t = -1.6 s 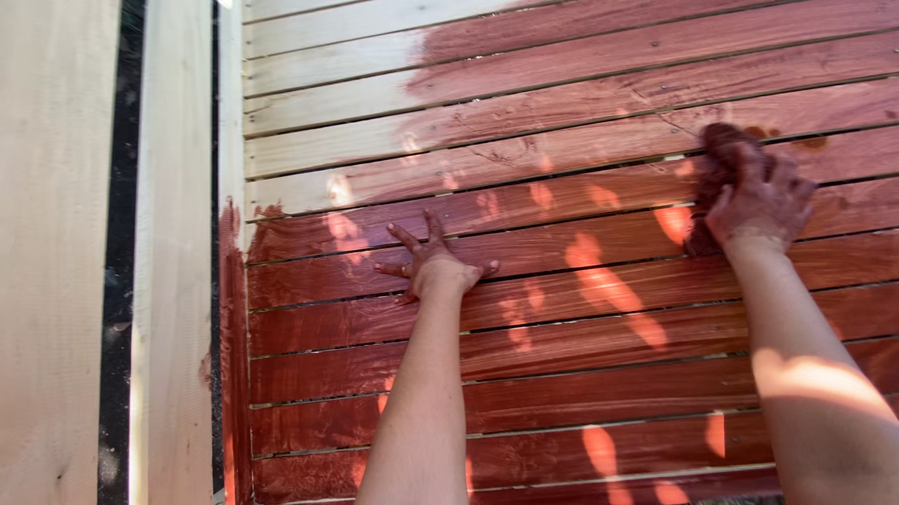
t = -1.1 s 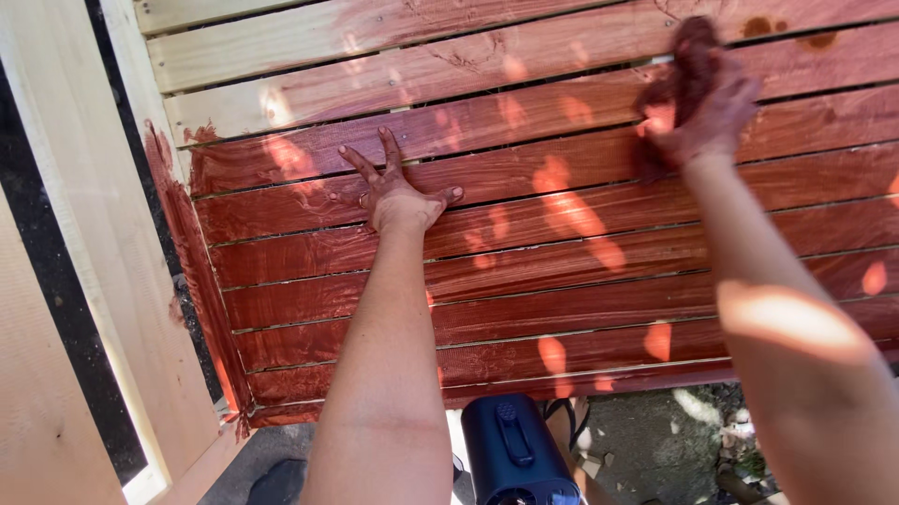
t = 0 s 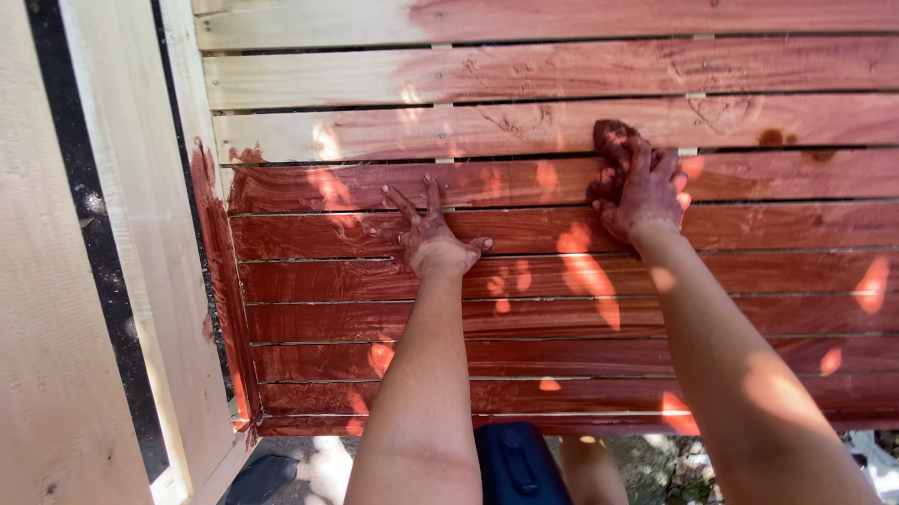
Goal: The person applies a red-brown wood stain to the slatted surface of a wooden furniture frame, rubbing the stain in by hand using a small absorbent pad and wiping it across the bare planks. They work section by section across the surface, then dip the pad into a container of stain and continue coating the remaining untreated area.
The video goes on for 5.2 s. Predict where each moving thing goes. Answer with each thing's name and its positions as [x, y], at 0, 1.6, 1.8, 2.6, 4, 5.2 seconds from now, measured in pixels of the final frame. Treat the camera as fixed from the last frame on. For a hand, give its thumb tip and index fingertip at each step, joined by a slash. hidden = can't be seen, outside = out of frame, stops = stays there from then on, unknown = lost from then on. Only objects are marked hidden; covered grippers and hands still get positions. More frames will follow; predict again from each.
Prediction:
stain-soaked cloth pad: [615, 168] [771, 149] [607, 125] [564, 142] [322, 160] [332, 166]
left hand: [491, 246]/[424, 170] [501, 259]/[417, 193] [506, 256]/[423, 191] [390, 218]/[297, 210] [412, 211]/[324, 203] [419, 210]/[336, 199]
right hand: [598, 211]/[634, 138] [748, 143]/[800, 119] [608, 117]/[612, 94] [539, 161]/[550, 131] [324, 180]/[304, 164] [329, 200]/[314, 183]

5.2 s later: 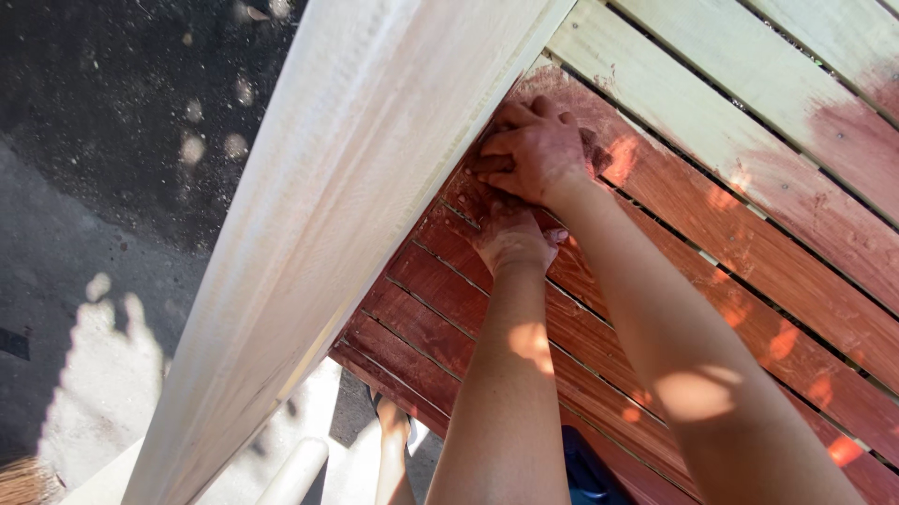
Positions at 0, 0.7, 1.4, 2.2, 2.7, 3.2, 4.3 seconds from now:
stain-soaked cloth pad: [527, 144] [570, 69] [564, 76] [545, 136] [578, 113] [634, 139] [801, 326]
left hand: [564, 239]/[497, 172] [549, 248]/[477, 179] [552, 247]/[484, 179] [547, 249]/[496, 188] [537, 245]/[465, 170] [526, 246]/[458, 172] [562, 167]/[501, 128]
right hand: [497, 171]/[497, 147] [575, 15]/outside [568, 53]/[582, 30] [544, 150]/[523, 106] [598, 105]/[592, 71] [622, 112]/[656, 75] [833, 303]/[870, 293]

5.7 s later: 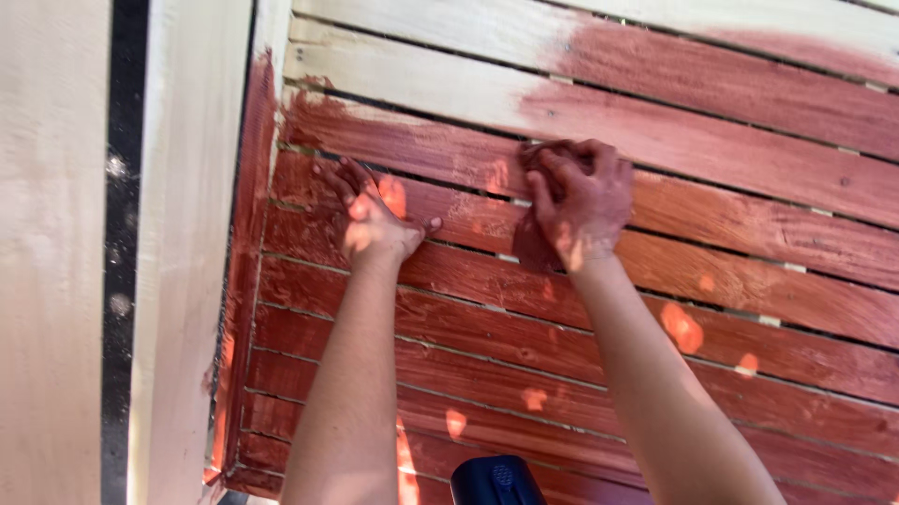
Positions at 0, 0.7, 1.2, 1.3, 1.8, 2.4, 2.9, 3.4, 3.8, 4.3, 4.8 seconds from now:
stain-soaked cloth pad: [544, 203] [614, 221] [433, 157] [442, 163] [501, 181] [515, 177] [406, 124] [633, 170] [622, 177] [401, 108] [429, 113]
left hand: [433, 234]/[393, 180] [449, 231]/[354, 163] [441, 234]/[372, 173] [441, 237]/[373, 178] [460, 238]/[394, 183] [468, 232]/[399, 184] [463, 241]/[418, 208] [458, 218]/[414, 202] [403, 189]/[317, 120] [419, 193]/[334, 127] [406, 201]/[344, 130]
right hand: [533, 181]/[542, 161] [607, 185]/[615, 170] [402, 145]/[397, 124] [419, 153]/[409, 134] [460, 165]/[455, 138] [515, 152]/[518, 137] [362, 118]/[361, 95] [647, 130]/[650, 123] [657, 137]/[665, 130] [355, 86]/[349, 63] [397, 89]/[395, 69]

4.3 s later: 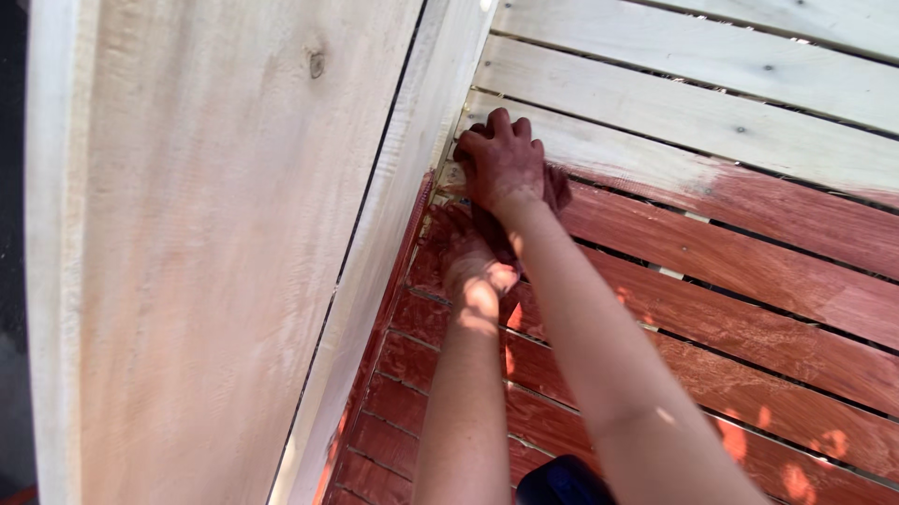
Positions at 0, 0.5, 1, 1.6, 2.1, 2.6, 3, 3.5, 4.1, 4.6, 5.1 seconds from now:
stain-soaked cloth pad: [508, 194] [537, 203] [527, 202] [506, 178] [511, 190] [526, 193] [546, 186] [651, 220] [584, 186] [566, 189] [776, 264]
left hand: [512, 270]/[443, 202] [503, 281]/[454, 209] [524, 271]/[468, 211] [532, 259]/[464, 207] [537, 264]/[474, 200] [528, 268]/[463, 203] [522, 277]/[461, 207] [517, 278]/[450, 210] [522, 278]/[451, 213] [529, 277]/[454, 207] [528, 276]/[452, 203]
right hand: [470, 172]/[469, 152] [510, 180]/[511, 162] [484, 198]/[476, 182] [464, 179]/[463, 162] [480, 163]/[474, 146] [507, 178]/[490, 166] [519, 143]/[519, 129] [671, 176]/[669, 172] [595, 149]/[592, 139] [559, 150]/[562, 146] [813, 226]/[811, 217]

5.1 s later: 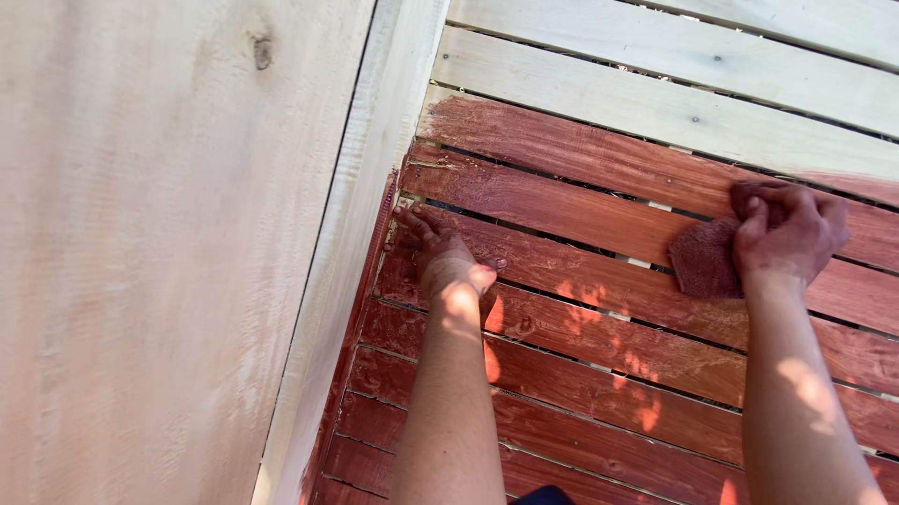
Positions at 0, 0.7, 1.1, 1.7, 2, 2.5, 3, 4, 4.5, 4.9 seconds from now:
stain-soaked cloth pad: [721, 245] [462, 166] [553, 226] [661, 430] [758, 414] outside outside outside outside outside
left hand: [495, 273]/[414, 204] [496, 251]/[413, 192] [483, 224]/[397, 196] [536, 364]/[497, 316] [554, 358]/[529, 298] [708, 467]/[677, 377] outside outside outside outside
right hand: [749, 208]/[748, 200] [436, 136]/[419, 118] [564, 217]/[544, 193] [689, 388]/[712, 378] [825, 407]/[816, 395] outside/[898, 490] outside outside outside outside

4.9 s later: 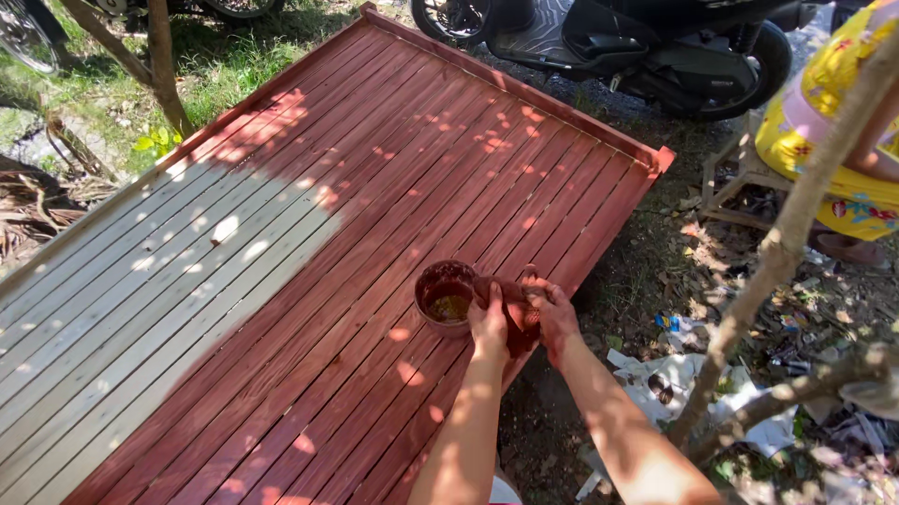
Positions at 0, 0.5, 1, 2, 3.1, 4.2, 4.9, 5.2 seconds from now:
stain-soaked cloth pad: [514, 309] [458, 312] [453, 336] [467, 293] [503, 229] [492, 241] hidden hidden
round plastic stain container: [449, 297] [449, 297] [448, 317] [481, 279] [517, 201] [509, 207] [493, 207] [497, 197]
left hand: [493, 276]/[495, 276] [444, 292]/[423, 307] [445, 316]/[421, 335] [472, 287]/[458, 294] [509, 229]/[496, 233] [491, 243]/[481, 241] [473, 241]/[461, 239] [474, 237]/[461, 236]
right hand: [528, 295]/[531, 282] [457, 302]/[459, 298] [471, 327]/[469, 300] [516, 290]/[514, 295] [537, 209]/[542, 206] [527, 207]/[524, 206] [508, 214]/[504, 203] [511, 206]/[507, 192]

